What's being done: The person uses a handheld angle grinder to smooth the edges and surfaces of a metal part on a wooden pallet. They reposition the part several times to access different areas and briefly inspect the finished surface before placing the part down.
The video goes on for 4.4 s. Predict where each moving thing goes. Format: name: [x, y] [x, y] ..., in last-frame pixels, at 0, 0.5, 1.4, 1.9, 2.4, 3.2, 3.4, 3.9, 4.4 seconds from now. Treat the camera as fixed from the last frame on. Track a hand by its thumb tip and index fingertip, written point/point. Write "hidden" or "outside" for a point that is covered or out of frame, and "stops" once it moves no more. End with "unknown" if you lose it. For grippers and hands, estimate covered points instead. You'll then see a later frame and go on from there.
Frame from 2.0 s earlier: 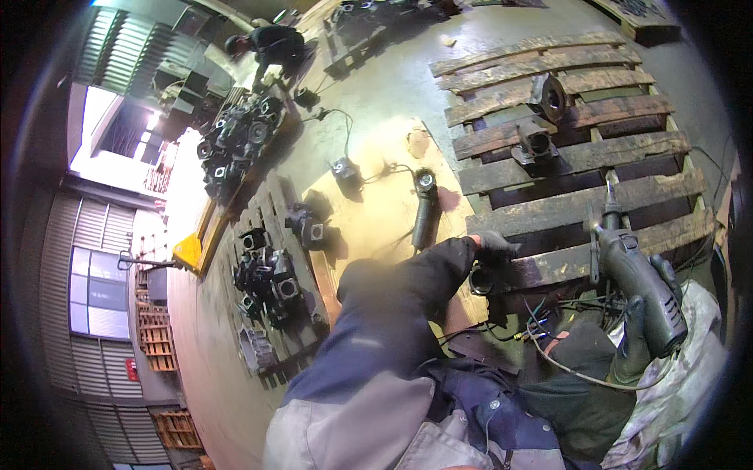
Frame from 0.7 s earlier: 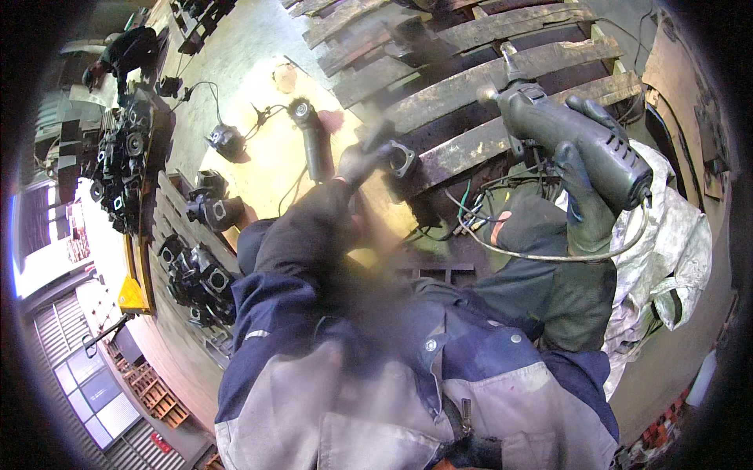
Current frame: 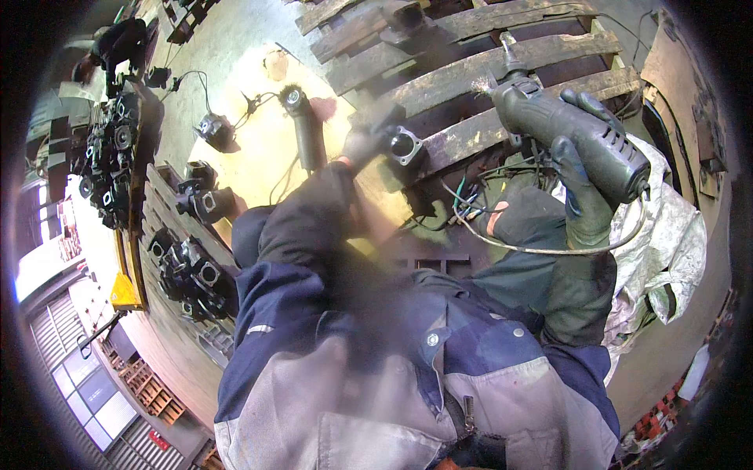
dark straight grinder with wire brush: [565, 134] [535, 123] [466, 144] [462, 136] [465, 131] [467, 129] [466, 129] [467, 128] [472, 126]
left hand: [391, 129]/[387, 136] [428, 145]/[426, 136] [430, 127]/[453, 131] [427, 124]/[453, 127] [428, 128]/[455, 129] [422, 126]/[458, 131] [420, 126]/[458, 130] [417, 127]/[459, 129] [424, 126]/[461, 140]
right hand: [551, 140]/[580, 97] [538, 141]/[554, 103] [448, 168]/[447, 119] [440, 159]/[434, 120] [436, 155]/[431, 110] [441, 155]/[435, 107] [440, 153]/[434, 107] [441, 158]/[439, 110] [437, 156]/[434, 104]

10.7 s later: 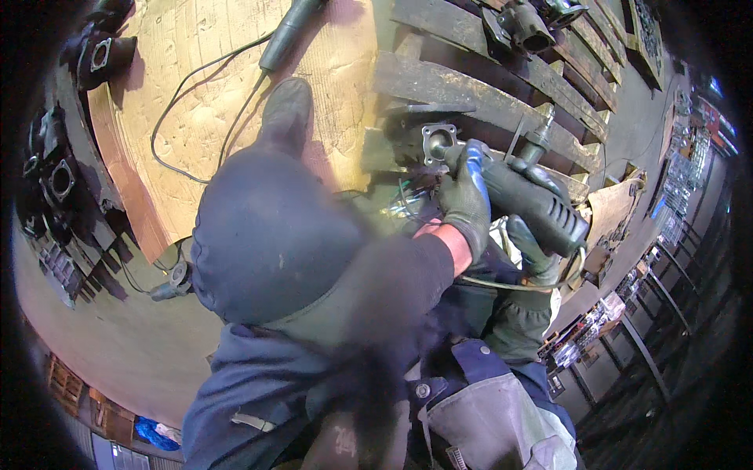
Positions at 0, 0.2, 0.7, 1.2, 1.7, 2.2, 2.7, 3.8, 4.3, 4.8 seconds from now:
black flanged metal housing: [427, 136] [427, 136] [427, 136] [427, 136] [427, 136] [427, 136] [427, 136] [404, 132] [363, 127] [360, 145]
dark straight grinder with wire brush: [526, 200] [528, 201] [531, 198] [534, 201] [539, 207] [540, 207] [525, 226] [476, 143] [499, 149] [493, 163]
right hand: [511, 225]/[539, 171] [515, 228]/[543, 175] [520, 222]/[544, 170] [521, 217]/[546, 172] [528, 225]/[552, 180] [531, 226]/[552, 181] [505, 240]/[529, 196] [468, 146]/[487, 146] [484, 147]/[512, 136] [548, 216]/[570, 192]

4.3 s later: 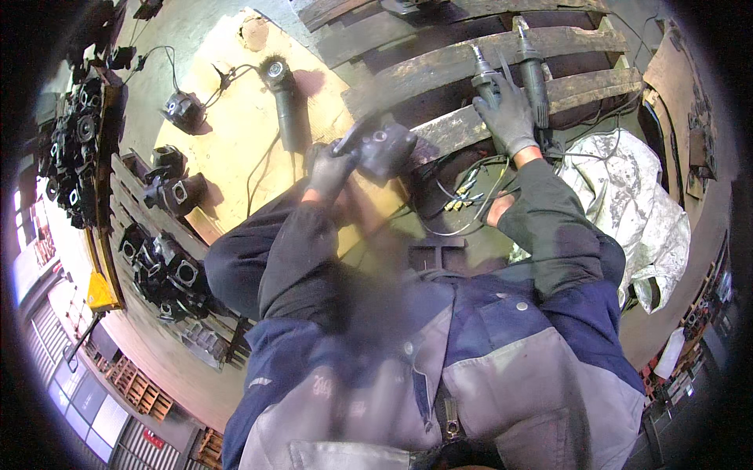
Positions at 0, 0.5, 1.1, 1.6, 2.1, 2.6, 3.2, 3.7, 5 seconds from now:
black flanged metal housing: [381, 149] [389, 162] [409, 137] [406, 137] [400, 140] [398, 129] [404, 135] [396, 130] [396, 130]
gray straight grinder with pointed bit: [533, 82] [533, 82] [533, 82] [533, 82] [533, 82] [533, 82] [533, 82] [528, 77] [491, 158]
left hand: [355, 153]/[353, 147] [377, 161]/[369, 159] [407, 129]/[396, 121] [397, 129]/[385, 128] [394, 135]/[385, 136] [400, 119]/[383, 117] [415, 120]/[395, 106] [490, 194]/[487, 152] [470, 126]/[493, 137]
right hand: [475, 100]/[493, 71] [517, 112]/[527, 73] [533, 131]/[542, 89] [542, 130]/[553, 89] [542, 138]/[551, 95] [563, 124]/[573, 90] [582, 99]/[592, 88] [517, 105]/[541, 96] [506, 196]/[500, 141]

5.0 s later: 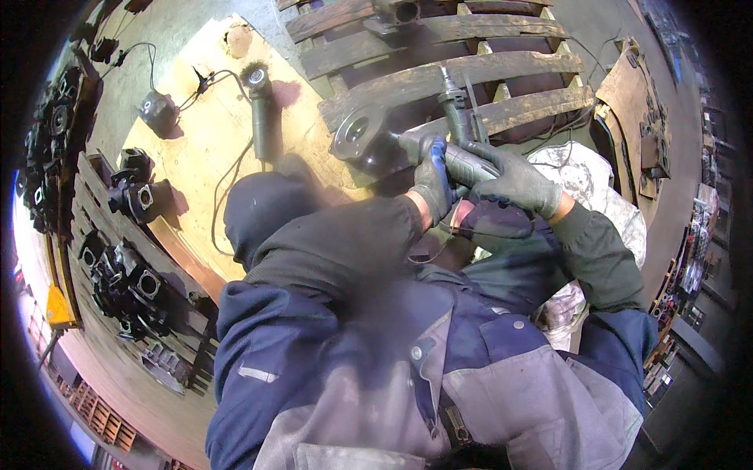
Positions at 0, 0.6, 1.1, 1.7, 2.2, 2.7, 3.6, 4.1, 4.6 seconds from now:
black flanged metal housing: [369, 142] [369, 142] [369, 142] [369, 142] [369, 142] [369, 142] [377, 145] [373, 140] [398, 146]
gray straight grinder with pointed bit: [459, 163] [451, 147] [450, 146] [450, 144] [457, 162] [448, 114] [551, 102] [500, 90] [512, 88]
left hand: [438, 136]/[457, 148] [431, 125]/[456, 133] [431, 124]/[455, 133] [435, 124]/[455, 135] [456, 136]/[468, 149] [470, 106]/[457, 113] [379, 116]/[350, 133] [379, 125]/[356, 137] [386, 142]/[387, 143]
right hand: [475, 193]/[467, 147] [471, 174]/[461, 129] [475, 170]/[464, 128] [471, 170]/[461, 126] [485, 197]/[478, 147] [475, 168]/[477, 122] [513, 124]/[520, 99] [484, 119]/[505, 93] [488, 124]/[498, 92]

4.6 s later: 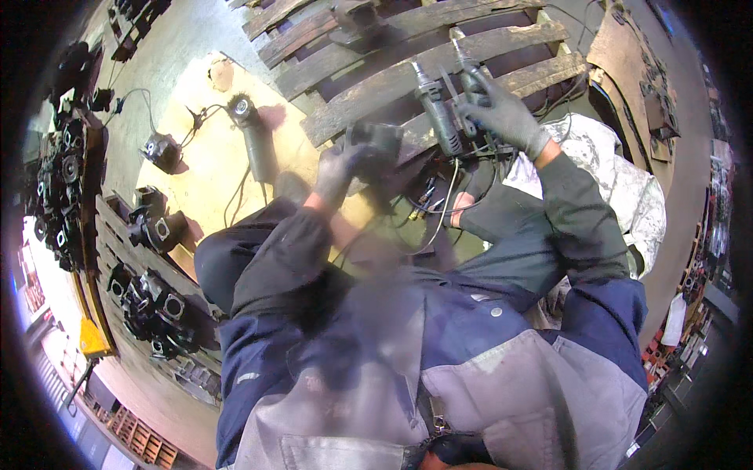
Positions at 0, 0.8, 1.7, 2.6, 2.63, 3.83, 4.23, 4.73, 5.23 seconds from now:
black flanged metal housing: [375, 150] [425, 147] [422, 161] [424, 133] [426, 127] [429, 127] [365, 98] [276, 107] [270, 180]
left hand: [365, 149]/[368, 149] [410, 201]/[411, 194] [397, 188]/[397, 170] [390, 188]/[402, 127] [387, 185]/[399, 119] [383, 155]/[379, 121] [308, 133]/[309, 114] [330, 155]/[313, 120] [269, 173]/[260, 135]
right hand: [462, 111]/[470, 76] [425, 188]/[439, 118] [434, 190]/[420, 142] [466, 136]/[444, 135] [477, 126]/[451, 126] [472, 114]/[462, 80] [404, 136]/[389, 112] [338, 149]/[321, 114] [451, 115]/[454, 102]

